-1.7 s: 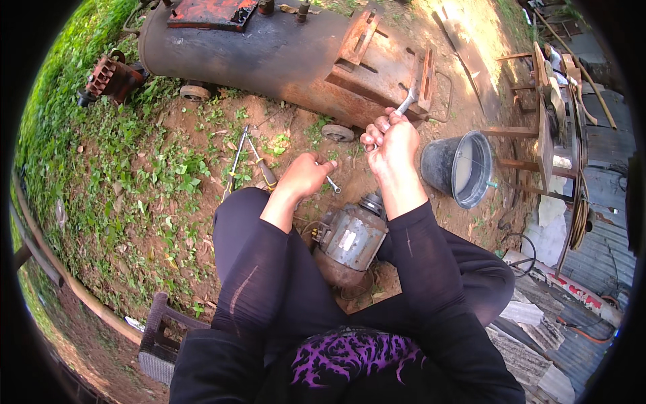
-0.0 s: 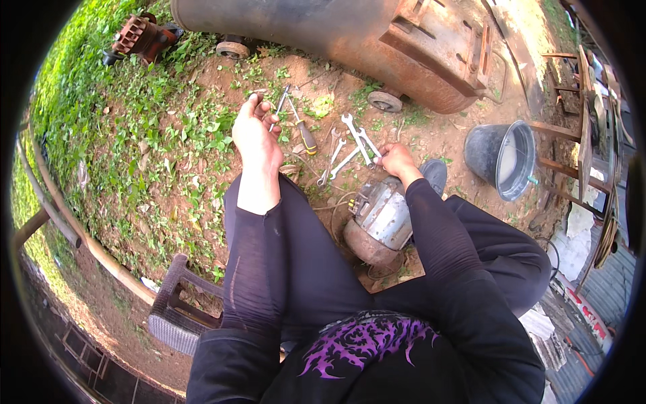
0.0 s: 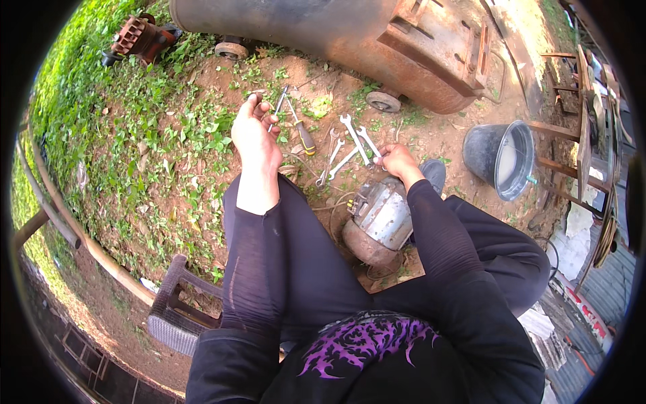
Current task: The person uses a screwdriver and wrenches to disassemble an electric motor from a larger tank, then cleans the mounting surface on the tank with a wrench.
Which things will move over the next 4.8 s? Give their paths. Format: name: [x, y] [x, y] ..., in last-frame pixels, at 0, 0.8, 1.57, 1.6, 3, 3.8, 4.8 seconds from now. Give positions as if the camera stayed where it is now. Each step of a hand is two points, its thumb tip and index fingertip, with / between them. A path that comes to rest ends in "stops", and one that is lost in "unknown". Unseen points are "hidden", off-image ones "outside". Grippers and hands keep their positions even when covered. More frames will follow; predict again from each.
silver open-ended wrench: [370, 144] [456, 88] [457, 69] [458, 69] [466, 48] [444, 35] [388, 127]
left hand: [250, 99]/[258, 97] [309, 86]/[318, 88] [307, 94]/[315, 97] [307, 95]/[315, 97] [322, 101]/[322, 102] [323, 100]/[324, 101] [276, 86]/[283, 86]
right hand: [374, 160]/[377, 157] [444, 92]/[437, 87] [439, 65]/[438, 59] [440, 67]/[439, 61] [422, 50]/[416, 45] [399, 37]/[393, 39] [385, 140]/[380, 135]

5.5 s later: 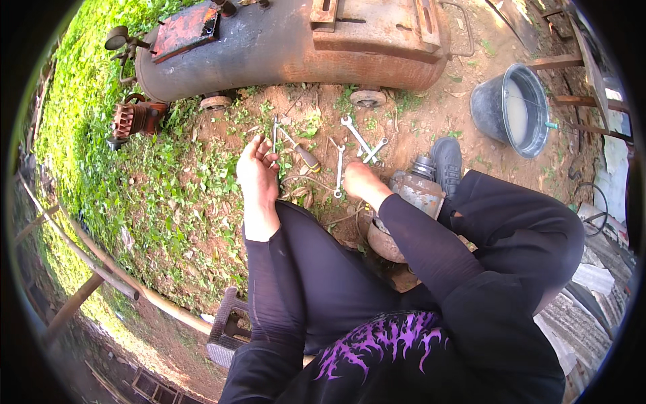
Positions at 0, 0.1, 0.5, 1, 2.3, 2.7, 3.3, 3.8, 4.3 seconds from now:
thin tarnished wrench: [336, 146] [335, 146] [376, 31] [365, 28] [369, 138] stops
shiny silver wrench: [349, 169] [349, 169] [349, 169] [349, 169] [349, 169] [349, 169] [348, 171] [329, 168] [367, 42]
left hand: [253, 138]/[261, 135] [253, 136]/[262, 133] [295, 111]/[270, 91] [300, 108]/[267, 81] [278, 122]/[279, 115] [271, 126]/[272, 120] [269, 131]/[272, 124] [270, 127]/[274, 120] [275, 115]/[278, 109]
right hand: [349, 180]/[351, 174] [358, 175]/[358, 170] [400, 53]/[390, 42] [367, 50]/[361, 51] [385, 142]/[379, 137] [376, 156]/[365, 156] [351, 156]/[352, 154] [352, 165]/[348, 158] [369, 57]/[365, 43]

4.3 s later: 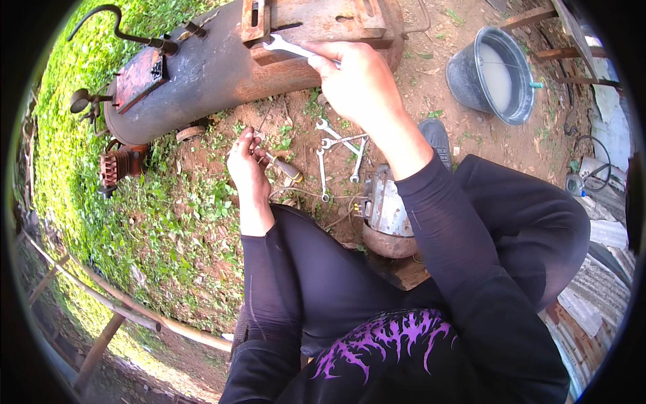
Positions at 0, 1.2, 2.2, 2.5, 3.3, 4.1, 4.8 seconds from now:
shiny silver wrench: [299, 50] [286, 19] [294, 28] [276, 19] outside outside [275, 8]
left hand: [247, 135]/[250, 128] [252, 125]/[255, 119] [254, 129]/[261, 125] [251, 132]/[258, 129] [259, 146]/[255, 138] [230, 72]/[224, 56] [218, 86]/[226, 58]
right hand: [316, 61]/[311, 47] [299, 45]/[301, 43] [298, 49]/[298, 54] [292, 28]/[293, 26] [294, 7]/[270, 15] [322, 28]/[318, 26] [290, 51]/[289, 52]

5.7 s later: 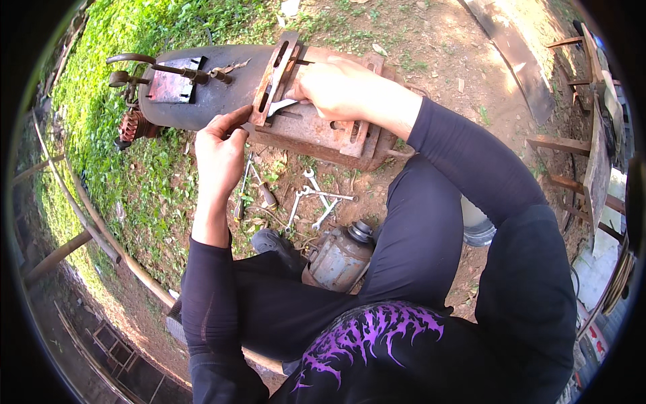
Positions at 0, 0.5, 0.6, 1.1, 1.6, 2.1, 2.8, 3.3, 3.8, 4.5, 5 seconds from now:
shiny silver wrench: [286, 103] [279, 97] [274, 97] [276, 121] [285, 146] [280, 147] [290, 140] [291, 130] [283, 122] [300, 96] [287, 104]
left hand: [241, 133]/[248, 109] [260, 125]/[248, 107] stops
right hand: [313, 97]/[297, 96] [300, 79]/[283, 81] [293, 79]/[280, 83] [290, 152]/[295, 135] [305, 160]/[296, 160] [293, 166]/[285, 162] [308, 157]/[306, 156] [306, 148]/[301, 139] [295, 154]/[295, 148] [322, 87]/[324, 84] [311, 106]/[313, 106]

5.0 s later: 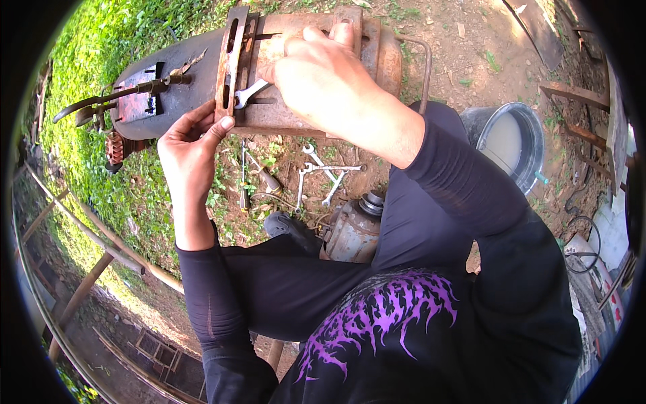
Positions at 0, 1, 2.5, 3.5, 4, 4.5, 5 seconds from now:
shiny silver wrench: [255, 88] [253, 77] [263, 115] [253, 75] [268, 68] [269, 98] [263, 100]
right hand: [284, 83]/[288, 81] [322, 45]/[329, 41] [292, 140]/[287, 115] [276, 44]/[281, 41] [309, 52]/[314, 51] [322, 98]/[299, 90] [307, 106]/[291, 101]

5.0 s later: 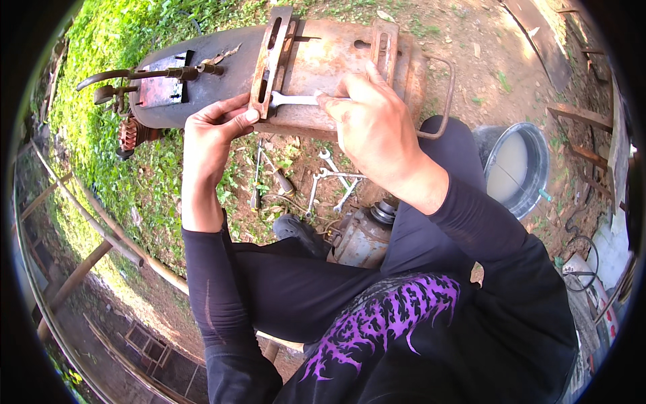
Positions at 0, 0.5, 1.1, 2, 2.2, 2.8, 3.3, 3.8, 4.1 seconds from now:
shiny silver wrench: [299, 100] [285, 68] [317, 105] [293, 91] [284, 72] [301, 75] [295, 98] [281, 69] [292, 82]
right hand: [340, 110]/[326, 104] [307, 41]/[306, 38] [352, 97]/[348, 95] [320, 90]/[322, 90] [312, 46]/[307, 47] [346, 54]/[345, 53] [323, 111]/[323, 112] [296, 41]/[299, 41] [308, 66]/[312, 62]

